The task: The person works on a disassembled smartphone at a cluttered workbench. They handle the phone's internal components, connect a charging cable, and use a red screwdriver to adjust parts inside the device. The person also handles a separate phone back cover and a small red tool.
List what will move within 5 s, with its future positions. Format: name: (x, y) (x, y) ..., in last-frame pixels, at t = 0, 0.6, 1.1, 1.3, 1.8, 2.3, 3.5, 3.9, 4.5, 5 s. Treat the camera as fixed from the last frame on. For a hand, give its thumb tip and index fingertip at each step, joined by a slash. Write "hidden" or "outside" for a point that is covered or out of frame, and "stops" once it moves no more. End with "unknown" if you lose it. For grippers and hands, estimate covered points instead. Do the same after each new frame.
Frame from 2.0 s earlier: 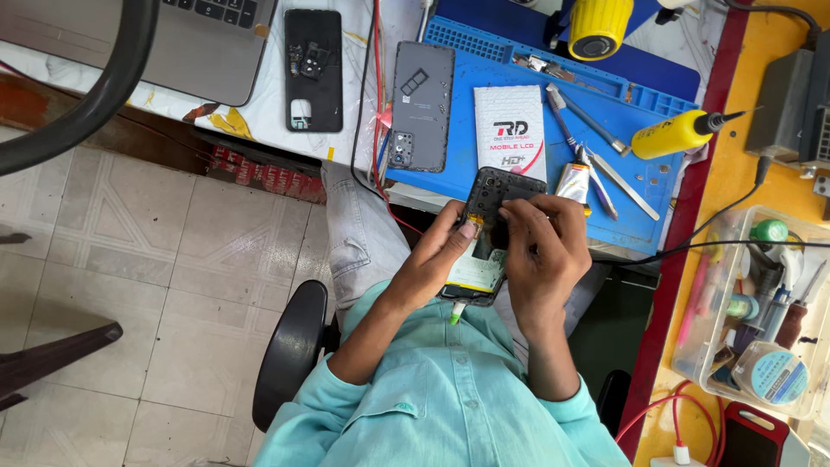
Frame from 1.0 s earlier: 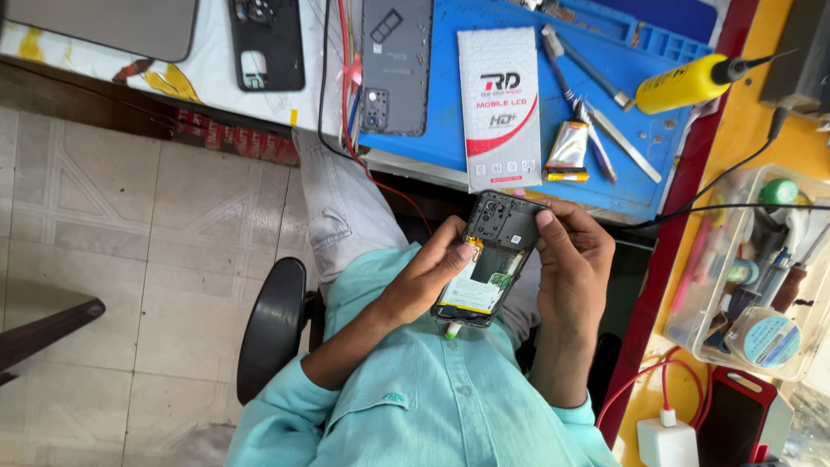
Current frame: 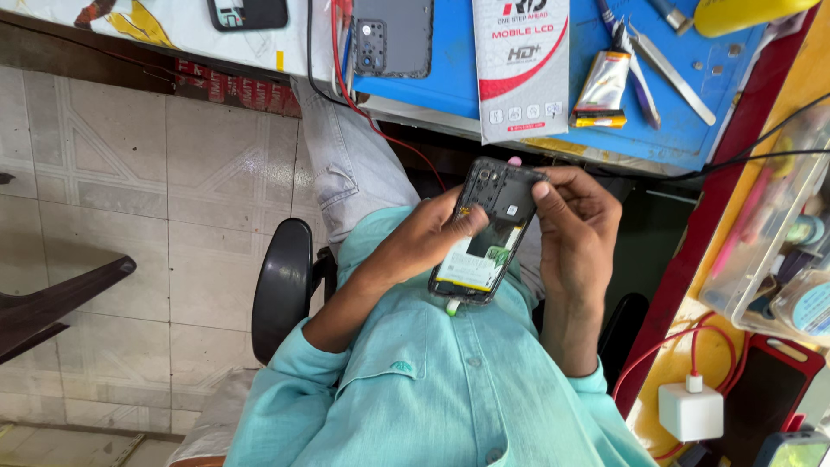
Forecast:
disassembled black smartphone: (488, 231) (412, 94) (422, 98) (425, 96) (456, 92) (510, 79) (551, 96) (553, 93) (568, 94) (566, 92)
red charging cable with green-taped plug: (415, 153) (476, 220) (509, 225) (503, 224) (509, 244) (507, 219) (554, 194) (557, 197) (602, 206) (586, 190)
left hand: (484, 215)/(499, 202) (413, 105)/(403, 76) (423, 108)/(412, 81) (425, 102)/(411, 72) (463, 99)/(457, 61) (512, 80)/(520, 42) (540, 121)/(551, 100) (527, 116)/(545, 102) (570, 191)/(576, 106) (563, 141)/(585, 119)
right hand: (541, 187)/(538, 174) (495, 210)/(517, 181) (487, 191)/(504, 171) (489, 188)/(503, 179) (531, 159)/(519, 155) (541, 184)/(599, 143) (587, 140)/(603, 109) (593, 141)/(598, 116) (622, 122)/(635, 113) (619, 130)/(622, 119)

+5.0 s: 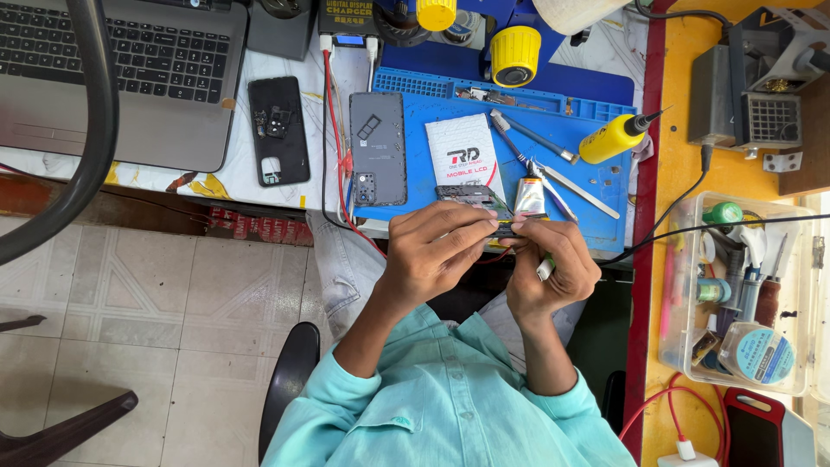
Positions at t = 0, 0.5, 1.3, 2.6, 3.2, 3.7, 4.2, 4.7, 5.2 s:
disassembled black smartphone: (482, 208) (482, 213) (479, 200) (487, 223) (489, 214) (462, 206) (468, 195) (512, 183) (508, 187)
red charging cable with green-taped plug: (488, 262) (460, 273) (464, 270) (407, 277) (450, 301) (429, 313) (420, 269) stops
white and red RD mobile LCD packet: (463, 158) (463, 158) (463, 158) (463, 158) (463, 158) (384, 135) (398, 127) (422, 151) (422, 151)
silver glue tube: (529, 195) (529, 195) (529, 195) (529, 195) (529, 195) (529, 195) (530, 190) (568, 214) (568, 214)
left hand: (487, 237)/(490, 222) (478, 226)/(481, 200) (487, 213)/(485, 183) (514, 259)/(517, 251) (490, 229)/(498, 209) (452, 202)/(458, 199) (464, 193)/(470, 191) (507, 188)/(509, 179) (499, 178)/(490, 174)
right hand: (528, 227)/(522, 220) (495, 220)/(508, 207) (501, 215)/(531, 183) (524, 284)/(525, 269) (527, 261)/(526, 244) (530, 249)/(524, 241) (515, 212)/(552, 184) (645, 219)/(646, 229) (440, 246)/(447, 219)

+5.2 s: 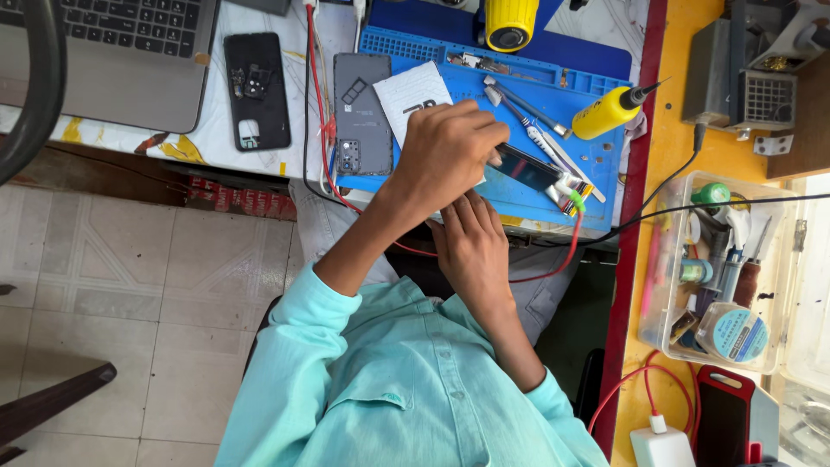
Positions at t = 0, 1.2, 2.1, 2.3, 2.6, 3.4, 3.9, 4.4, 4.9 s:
disassembled black smartphone: (508, 160) (493, 170) (459, 153) (458, 155) (457, 156) (454, 156) (458, 147) (489, 167) (497, 173)
left hand: (500, 150)/(491, 145) (489, 166)/(490, 158) (449, 157)/(446, 140) (449, 159)/(446, 148) (447, 155)/(444, 135) (440, 153)/(434, 140) (442, 152)/(430, 118) (460, 161)/(456, 137) (468, 187)/(461, 166)
right hand: (434, 220)/(443, 192) (504, 174)/(507, 164) (473, 163)/(477, 154) (475, 166)/(476, 158) (479, 163)/(481, 148) (468, 163)/(477, 151) (486, 156)/(494, 142) (522, 174)/(524, 162) (537, 183)/(552, 156)

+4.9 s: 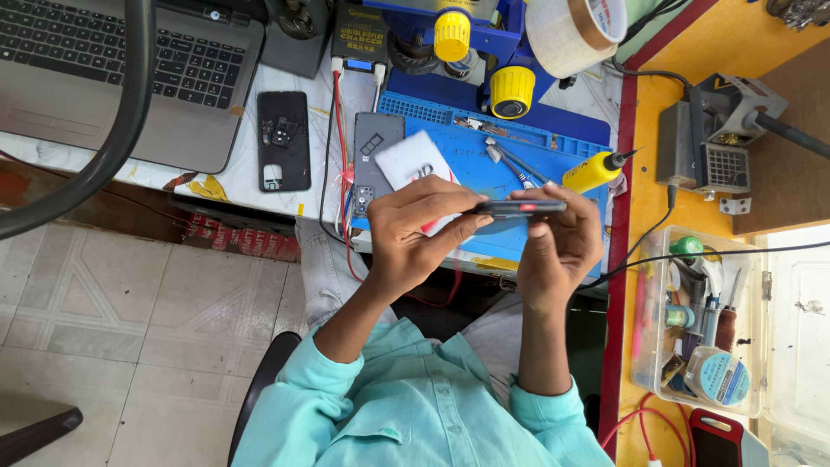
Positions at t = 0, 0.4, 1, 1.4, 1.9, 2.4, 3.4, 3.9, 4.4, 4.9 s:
disassembled black smartphone: (503, 210) (499, 218) (517, 220) (531, 223) (544, 230) (555, 247) (556, 266) (560, 271) (546, 262) (523, 270)
left hand: (481, 220)/(476, 201) (480, 226)/(476, 213) (497, 220)/(487, 203) (515, 232)/(504, 214) (518, 246)/(516, 229) (522, 267)/(526, 249) (515, 310)/(506, 293) (514, 314)/(507, 302) (506, 299)/(498, 284) (476, 293)/(474, 285)
right hand: (535, 221)/(547, 200) (536, 220)/(538, 199) (516, 229)/(522, 212) (525, 232)/(527, 224) (538, 238)/(538, 229) (545, 252)/(548, 236) (571, 258)/(552, 253) (569, 261)/(554, 257) (559, 258)/(544, 249) (537, 275)/(527, 253)

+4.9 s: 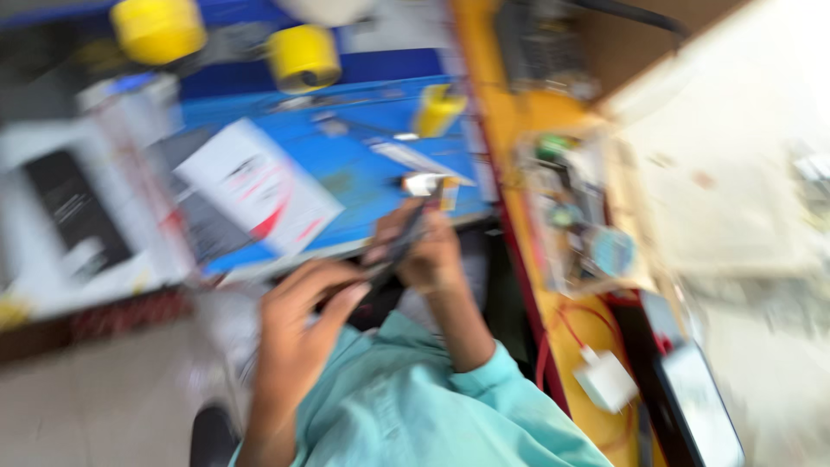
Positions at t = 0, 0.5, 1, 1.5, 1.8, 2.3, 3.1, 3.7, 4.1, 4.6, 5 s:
disassembled black smartphone: (399, 246) (370, 241) (370, 249) (377, 248) (378, 253) (422, 258) (402, 237) (408, 235) (405, 238) (404, 236) (402, 244)
left hand: (359, 294)/(355, 286) (337, 303)/(322, 283) (349, 307)/(335, 289) (360, 301)/(350, 283) (362, 302)/(354, 288) (401, 306)/(408, 298) (393, 296)/(383, 285) (386, 292)/(377, 274) (378, 290)/(368, 270) (382, 286)/(364, 273) (374, 291)/(367, 303)
right hand: (415, 246)/(401, 225) (395, 249)/(378, 233) (392, 253)/(375, 239) (391, 252)/(378, 239) (389, 256)/(379, 240) (416, 234)/(403, 253) (404, 238)/(398, 222) (413, 229)/(410, 222) (417, 227)/(409, 224) (418, 229)/(407, 221) (409, 240)/(402, 230)

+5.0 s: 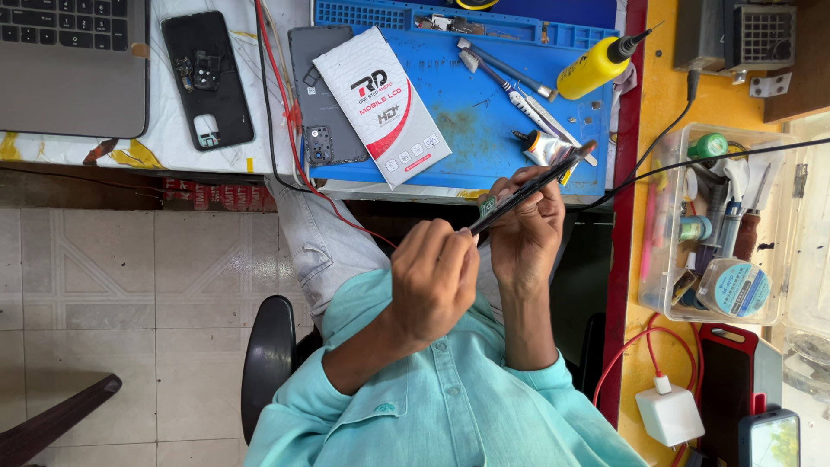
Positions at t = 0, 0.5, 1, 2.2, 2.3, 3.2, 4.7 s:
disassembled black smartphone: (519, 197) (528, 201) (528, 200) (529, 205) (531, 207) (440, 137) (442, 141)
left hand: (475, 239)/(466, 249) (468, 239)/(457, 224) (464, 244)/(456, 234) (470, 242)/(462, 226) (477, 245)/(465, 223) (384, 138)/(387, 127) (420, 144)/(424, 146)
right hand: (526, 195)/(518, 181) (551, 196)/(544, 181) (544, 196)/(544, 181) (547, 201)/(544, 189) (553, 202)/(547, 189) (457, 151)/(453, 130) (454, 146)/(456, 130)

